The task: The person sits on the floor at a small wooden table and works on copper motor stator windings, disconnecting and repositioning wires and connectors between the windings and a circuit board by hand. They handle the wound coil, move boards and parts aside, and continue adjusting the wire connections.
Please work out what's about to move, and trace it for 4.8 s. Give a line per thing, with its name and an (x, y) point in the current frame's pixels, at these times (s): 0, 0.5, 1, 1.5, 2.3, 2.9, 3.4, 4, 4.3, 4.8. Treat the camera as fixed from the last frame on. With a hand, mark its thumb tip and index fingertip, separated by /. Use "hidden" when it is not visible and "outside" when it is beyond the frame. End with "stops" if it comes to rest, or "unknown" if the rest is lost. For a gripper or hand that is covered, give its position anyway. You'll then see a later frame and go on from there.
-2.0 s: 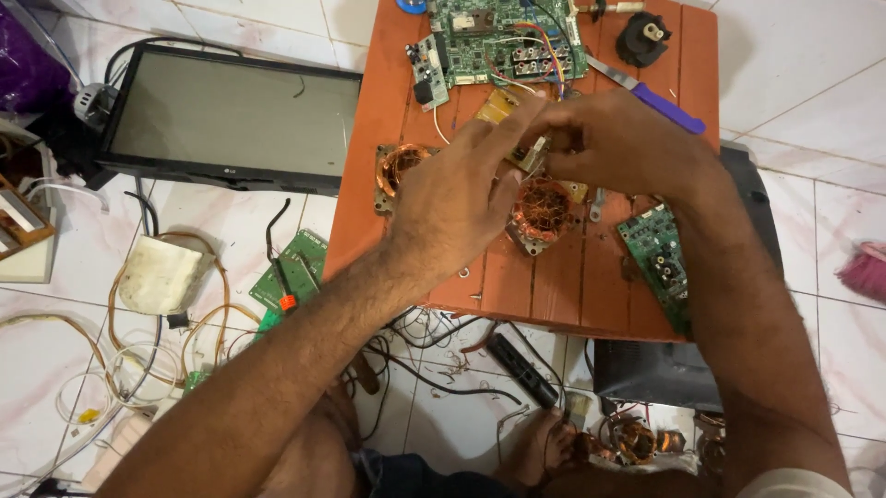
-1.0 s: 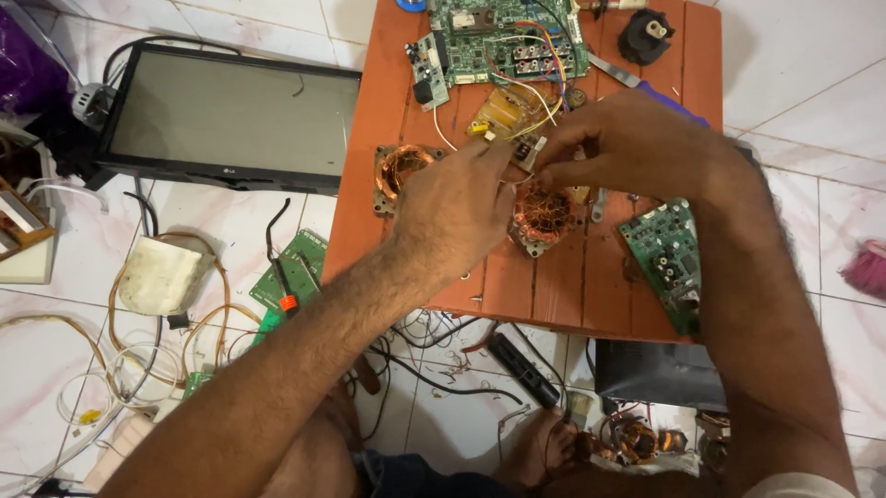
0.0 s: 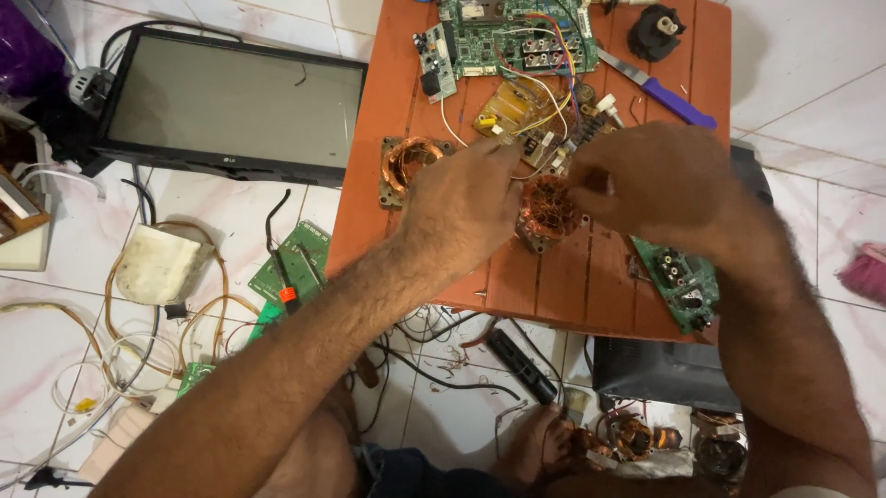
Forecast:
left hand: (508, 190)/(511, 152) (506, 189)/(509, 148) (508, 190)/(509, 157) (519, 185)/(526, 150) (511, 185)/(508, 162) (512, 188)/(509, 171) (512, 185)/(509, 163) (514, 190)/(507, 169) stops
right hand: (588, 195)/(589, 196) (580, 186)/(573, 185) (567, 187)/(572, 184) (577, 170)/(578, 175) (567, 182)/(564, 177) (560, 182)/(558, 176) (566, 183)/(560, 179) (570, 180)/(567, 189) (571, 176)/(565, 185) (567, 177)/(574, 192)

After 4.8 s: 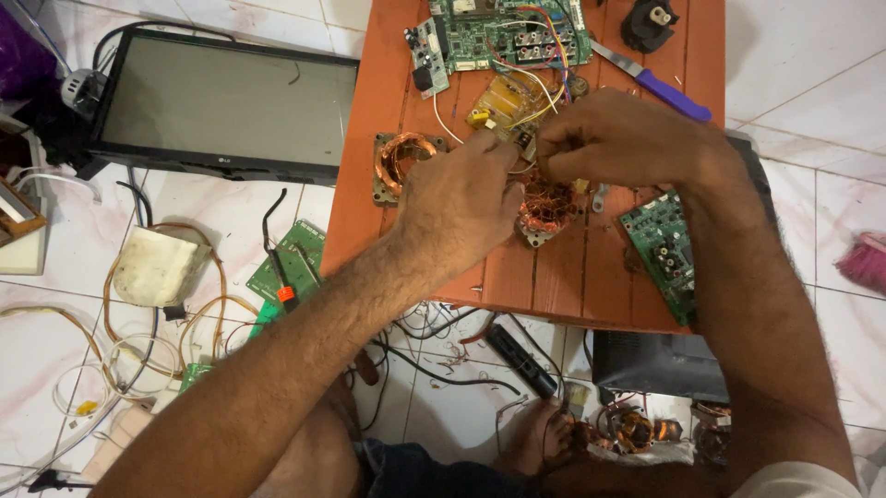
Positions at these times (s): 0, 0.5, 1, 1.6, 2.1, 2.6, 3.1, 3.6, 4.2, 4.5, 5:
left hand: (508, 187)/(503, 167) (510, 189)/(503, 171) (510, 189)/(503, 166) (520, 165)/(513, 166) (527, 169)/(520, 177) (528, 173)/(526, 178) (507, 168)/(506, 169) (510, 164)/(505, 175) (509, 164)/(515, 136) (511, 165)/(515, 129) (510, 161)/(507, 146)
right hand: (562, 171)/(569, 185) (563, 168)/(574, 180) (567, 164)/(569, 179) (583, 163)/(578, 165) (580, 141)/(576, 131) (614, 83)/(628, 72) (582, 159)/(563, 133) (565, 174)/(553, 160) (561, 139)/(554, 131) (563, 143)/(553, 134) (559, 147)/(546, 132)

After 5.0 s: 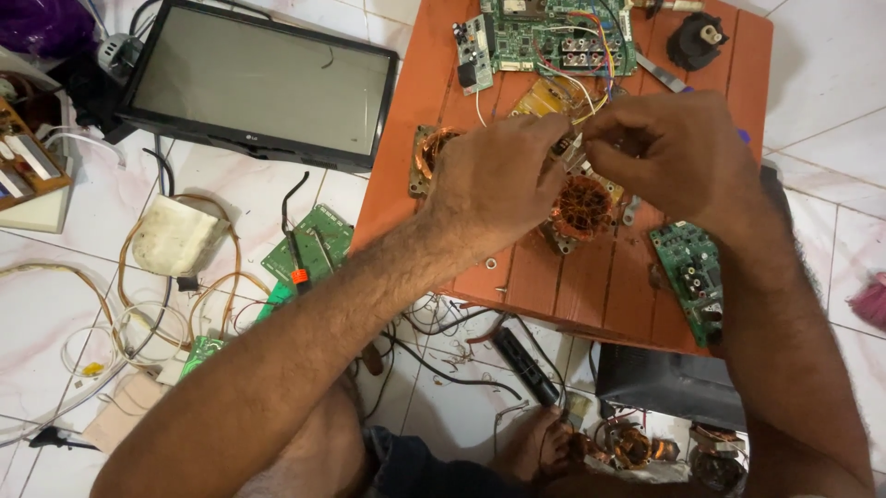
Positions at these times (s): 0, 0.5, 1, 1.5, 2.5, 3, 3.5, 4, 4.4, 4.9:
left hand: (552, 161)/(551, 145) (549, 162)/(558, 129) (547, 164)/(562, 129) (548, 164)/(565, 120) (543, 174)/(545, 162) (544, 169)/(542, 164) (541, 179)/(558, 166) (536, 173)/(568, 168) (550, 183)/(556, 182) (539, 185)/(553, 180)
right hand: (602, 151)/(591, 136) (602, 154)/(594, 143) (601, 156)/(591, 159) (599, 154)/(596, 165) (610, 185)/(616, 195) (604, 190)/(616, 195) (643, 209)/(642, 210) (619, 238)/(635, 231) (621, 237)/(622, 235) (636, 247)/(644, 252)

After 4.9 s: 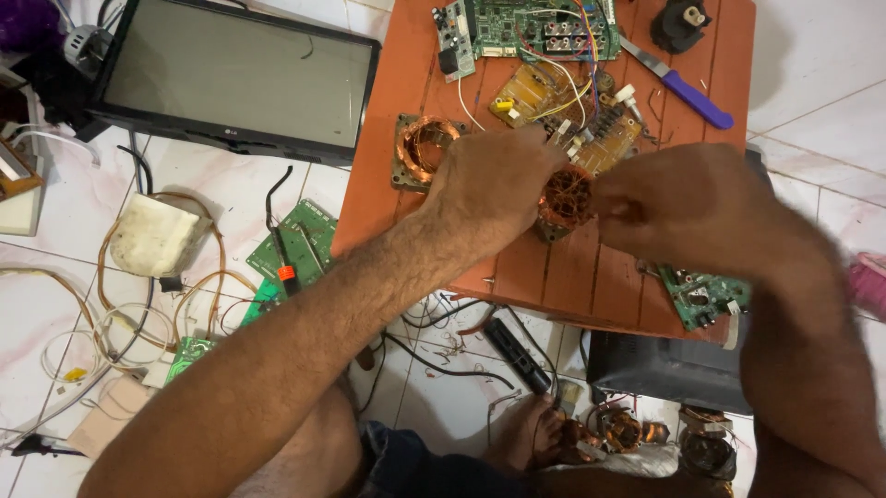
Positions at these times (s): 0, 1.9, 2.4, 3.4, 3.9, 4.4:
left hand: (526, 174)/(540, 169) (543, 161)/(531, 177) (532, 160)/(522, 179) (525, 160)/(540, 176) (522, 176)/(520, 173) (555, 169)/(539, 175)

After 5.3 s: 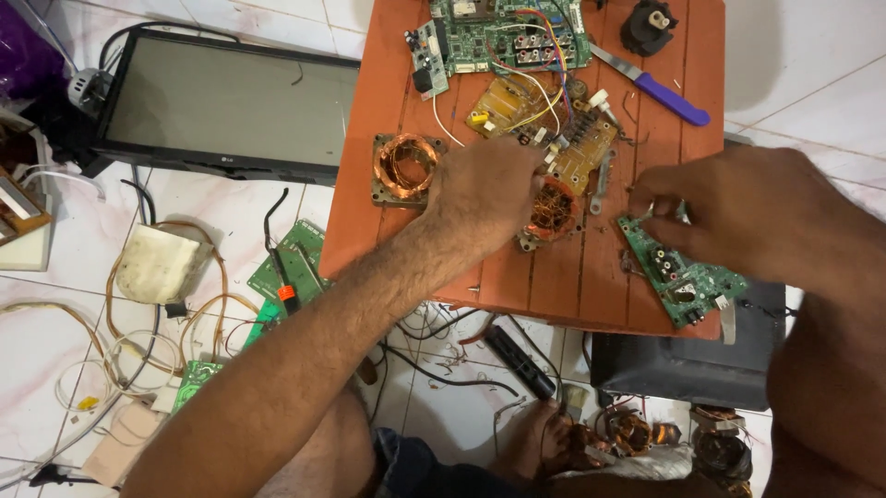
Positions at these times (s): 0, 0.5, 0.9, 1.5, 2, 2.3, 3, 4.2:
left hand: (537, 172)/(525, 178) (539, 171)/(524, 182) (533, 173)/(529, 176) (533, 169)/(538, 157) (533, 170)/(544, 170) (535, 174)/(538, 178) (544, 166)/(532, 174) (536, 150)/(536, 130)
right hand: (664, 224)/(652, 212) (718, 264)/(680, 261) (656, 196)/(638, 181) (642, 127)/(654, 111) (668, 152)/(689, 130) (626, 200)/(614, 187) (615, 138)/(606, 125) (597, 156)/(595, 144)

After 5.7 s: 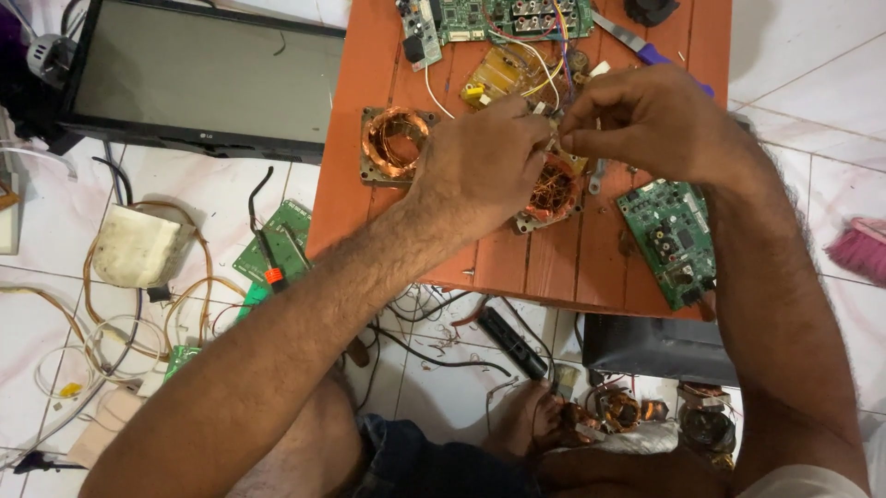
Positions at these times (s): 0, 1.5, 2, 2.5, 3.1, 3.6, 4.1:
left hand: (536, 146)/(534, 144) (542, 123)/(563, 65) (515, 122)/(513, 129) (504, 131)/(508, 137) (498, 127)/(506, 129) (527, 134)/(528, 140) (530, 149)/(539, 151)
right hand: (577, 145)/(569, 139) (573, 167)/(578, 159) (575, 156)/(580, 160) (607, 169)/(598, 165) (598, 165)/(593, 156) (600, 166)/(587, 154) (600, 165)/(586, 153)

